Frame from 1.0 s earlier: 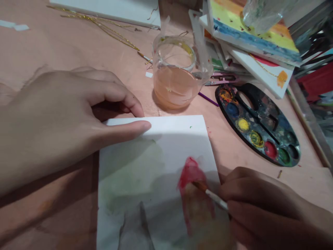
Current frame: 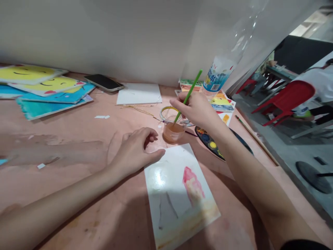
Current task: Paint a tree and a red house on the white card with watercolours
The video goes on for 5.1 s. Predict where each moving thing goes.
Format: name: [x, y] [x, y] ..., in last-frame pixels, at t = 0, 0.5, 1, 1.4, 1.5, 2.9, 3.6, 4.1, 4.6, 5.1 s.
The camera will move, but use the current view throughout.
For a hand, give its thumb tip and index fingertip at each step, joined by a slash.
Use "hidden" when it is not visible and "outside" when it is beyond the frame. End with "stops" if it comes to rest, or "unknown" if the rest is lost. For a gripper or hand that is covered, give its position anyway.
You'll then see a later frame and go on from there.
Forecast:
green paintbrush: [187, 98] [189, 97] [190, 93] hidden hidden [215, 67] outside [305, 127] [290, 122] [277, 124]
clear plastic water cup: [174, 130] [176, 127] [175, 126] [175, 126] [175, 125] [175, 126] [171, 124] stops
left hand: [163, 148]/[157, 141] [186, 137]/[178, 118] [185, 137]/[178, 123] [184, 136]/[179, 121] [184, 136]/[179, 121] [183, 137]/[178, 120] [179, 134]/[173, 119] unknown

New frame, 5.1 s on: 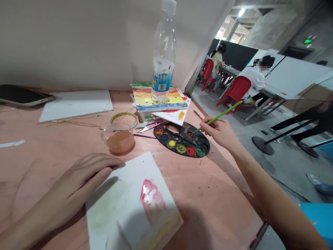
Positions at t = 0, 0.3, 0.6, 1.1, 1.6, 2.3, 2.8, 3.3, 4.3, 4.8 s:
green paintbrush: [219, 117] [217, 116] [218, 116] [221, 116] [234, 133] [206, 163] [207, 164] [210, 166] [207, 172] [206, 171]
left hand: [108, 169]/[118, 165] [109, 172]/[120, 167] [110, 175]/[124, 169] [113, 178]/[130, 168] [121, 179]/[132, 173] [124, 180]/[133, 172] stops
right hand: [196, 125]/[197, 125] [196, 124]/[197, 124] [197, 123]/[198, 123] [205, 115]/[203, 119] [198, 144]/[206, 140] [175, 174]/[177, 182] [176, 174]/[178, 185] stops

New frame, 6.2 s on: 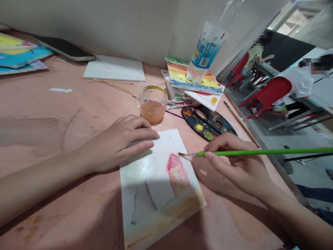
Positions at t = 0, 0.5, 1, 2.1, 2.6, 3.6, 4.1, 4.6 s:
green paintbrush: [258, 152] [265, 143] [204, 31] [155, 73] [160, 71] [187, 41] [182, 36] [192, 24]
left hand: [154, 143]/[158, 141] [154, 141]/[158, 141] [140, 119]/[132, 98] [158, 117]/[155, 103] [158, 117]/[154, 100] stops
right hand: [211, 151]/[213, 162] [216, 143]/[221, 152] [171, 74]/[173, 75] [129, 68]/[149, 91] [136, 71]/[154, 88] [153, 34]/[165, 67] [154, 34]/[177, 53] [145, 29]/[172, 64]

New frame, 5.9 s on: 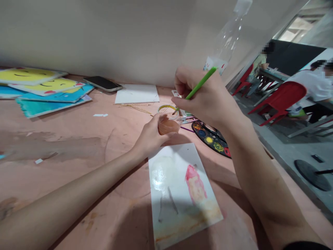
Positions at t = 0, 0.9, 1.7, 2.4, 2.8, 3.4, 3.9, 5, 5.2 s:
green paintbrush: [195, 90] [194, 83] [199, 75] [230, 55] [319, 121] [303, 143] outside [287, 132] [285, 132]
white card with watercolour painting: [181, 193] [181, 193] [181, 193] [181, 193] [181, 193] [186, 196] [182, 186] [188, 186] [188, 186]
left hand: [175, 132]/[169, 116] [175, 132]/[168, 116] [175, 132]/[169, 116] [177, 133]/[168, 116] [166, 130]/[154, 114] [167, 152]/[168, 149] [164, 169]/[174, 152] [162, 174]/[176, 153] [164, 172]/[176, 153]
right hand: [182, 100]/[186, 94] [173, 92]/[189, 95] [178, 88]/[197, 89] [179, 74]/[203, 81] [262, 96]/[258, 97] [257, 134]/[259, 131] [270, 124]/[272, 126] [250, 139]/[253, 144] [250, 139]/[253, 145]

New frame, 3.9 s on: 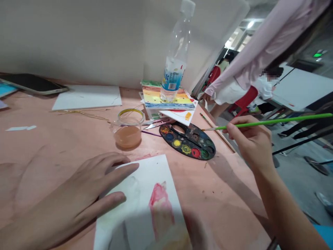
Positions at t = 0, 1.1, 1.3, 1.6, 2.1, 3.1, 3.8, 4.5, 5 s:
green paintbrush: [271, 122] [239, 132] [237, 133] [238, 133] [238, 133] [240, 133] [225, 182] [220, 190] [221, 190]
left hand: [122, 192]/[137, 167] [119, 199]/[137, 169] [121, 196]/[136, 168] [119, 198]/[137, 173] [122, 200]/[141, 170] [124, 197]/[141, 168] [130, 195]/[140, 174] [129, 200]/[143, 174] [130, 199]/[142, 174]
right hand: [227, 126]/[228, 127] [212, 142]/[214, 147] [211, 142]/[214, 147] [211, 143]/[214, 148] [211, 142]/[214, 147] [213, 143]/[216, 148] [194, 183]/[197, 192] [192, 190]/[199, 203] [195, 192]/[196, 198]

